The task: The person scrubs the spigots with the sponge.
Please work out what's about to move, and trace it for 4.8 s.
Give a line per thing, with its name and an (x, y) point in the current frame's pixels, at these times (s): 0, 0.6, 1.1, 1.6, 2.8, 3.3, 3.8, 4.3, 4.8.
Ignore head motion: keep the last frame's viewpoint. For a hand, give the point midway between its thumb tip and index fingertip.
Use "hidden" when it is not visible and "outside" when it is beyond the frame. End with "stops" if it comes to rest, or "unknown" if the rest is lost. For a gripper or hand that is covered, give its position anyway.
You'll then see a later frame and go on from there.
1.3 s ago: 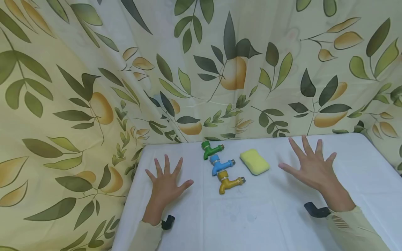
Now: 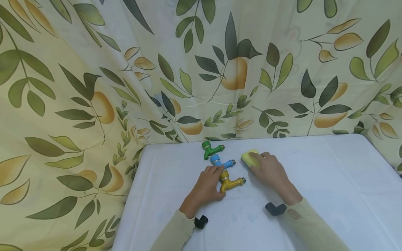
yellow sponge: (251, 159) (243, 167) (234, 173) (237, 174) (241, 165) (236, 163) (233, 171) (240, 173) (244, 165)
yellow spigot: (229, 183) (229, 179) (227, 181) (225, 173) (226, 175) (227, 176) (227, 182) (223, 174) (226, 174)
left hand: (232, 179) (233, 176) (234, 173) stops
right hand: (258, 159) (249, 167) (242, 173) (241, 175) (245, 170) (243, 167) (242, 172) (246, 173) (248, 169)

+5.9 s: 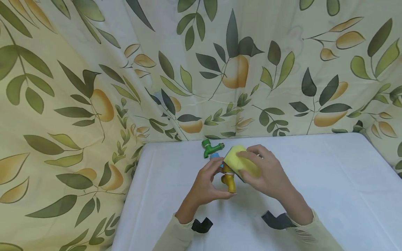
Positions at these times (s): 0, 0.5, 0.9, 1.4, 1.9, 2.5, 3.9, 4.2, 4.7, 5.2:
yellow sponge: (241, 162) (235, 171) (234, 174) (237, 173) (235, 166) (239, 163) (233, 164) (226, 179) (238, 161) (232, 167)
yellow spigot: (229, 178) (228, 182) (222, 175) (218, 171) (221, 177) (224, 172) (223, 178) (223, 160) (222, 174) (216, 176)
left hand: (240, 176) (238, 173) (237, 171) (233, 168) (235, 170) (231, 165) (227, 165) (222, 162) (222, 166) (221, 166)
right hand: (246, 167) (242, 175) (242, 175) (242, 173) (241, 168) (243, 164) (239, 167) (233, 179) (243, 165) (241, 169)

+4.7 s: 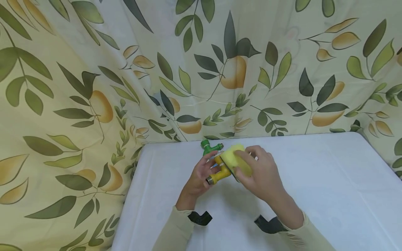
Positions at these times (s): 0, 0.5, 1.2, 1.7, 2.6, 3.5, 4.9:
yellow sponge: (236, 161) (231, 167) (234, 173) (238, 165) (244, 164) (240, 157) (238, 162)
yellow spigot: (221, 174) (215, 175) (213, 171) (220, 175) (226, 179) (230, 181) (216, 166)
left hand: (221, 166) (220, 165) (216, 165) (226, 172) (236, 183) (238, 170) (228, 161)
right hand: (241, 164) (240, 169) (242, 172) (244, 165) (247, 165) (248, 157) (247, 158)

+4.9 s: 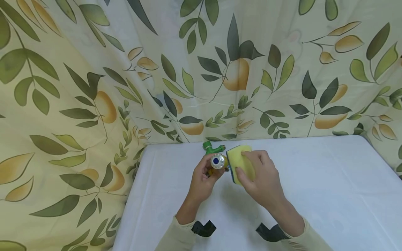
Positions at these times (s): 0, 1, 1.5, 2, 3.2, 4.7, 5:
yellow spigot: (218, 167) (225, 173) (219, 165) (225, 169) (222, 162) (221, 166) (221, 166)
left hand: (230, 162) (235, 169) (229, 161) (231, 162) (221, 159) (224, 162) (223, 162)
right hand: (249, 160) (248, 155) (249, 155) (245, 161) (246, 169) unknown

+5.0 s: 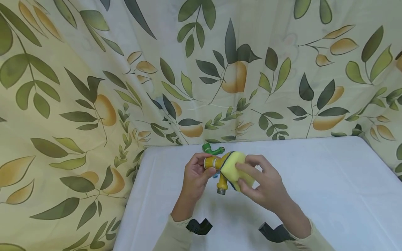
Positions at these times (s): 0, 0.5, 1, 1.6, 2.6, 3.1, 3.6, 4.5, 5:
yellow sponge: (237, 171) (239, 166) (243, 163) (237, 169) (237, 165) (233, 166) (233, 168) (243, 165) (242, 163)
yellow spigot: (219, 167) (222, 167) (227, 176) (221, 183) (227, 183) (222, 177) (216, 170) (222, 167) (220, 165)
left hand: (222, 163) (225, 161) (231, 157) (235, 167) (235, 168) (230, 163) (229, 165) stops
right hand: (248, 167) (247, 165) (250, 163) (244, 170) (242, 170) (239, 168) (240, 168) (247, 165) (249, 163)

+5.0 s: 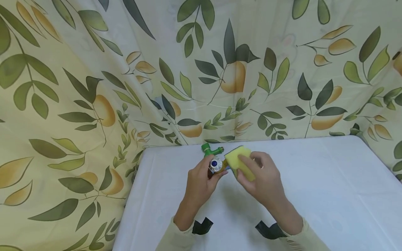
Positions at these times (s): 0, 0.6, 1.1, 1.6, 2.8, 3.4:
yellow sponge: (241, 163) (242, 155) (240, 151) (247, 157) (256, 162) (256, 163)
yellow spigot: (219, 165) (223, 164) (224, 166) (220, 166) (228, 185) (225, 185)
left hand: (229, 166) (229, 169) (233, 171) (225, 164) (232, 175) (227, 172)
right hand: (248, 163) (245, 159) (244, 153) (254, 151) (263, 155) (263, 156)

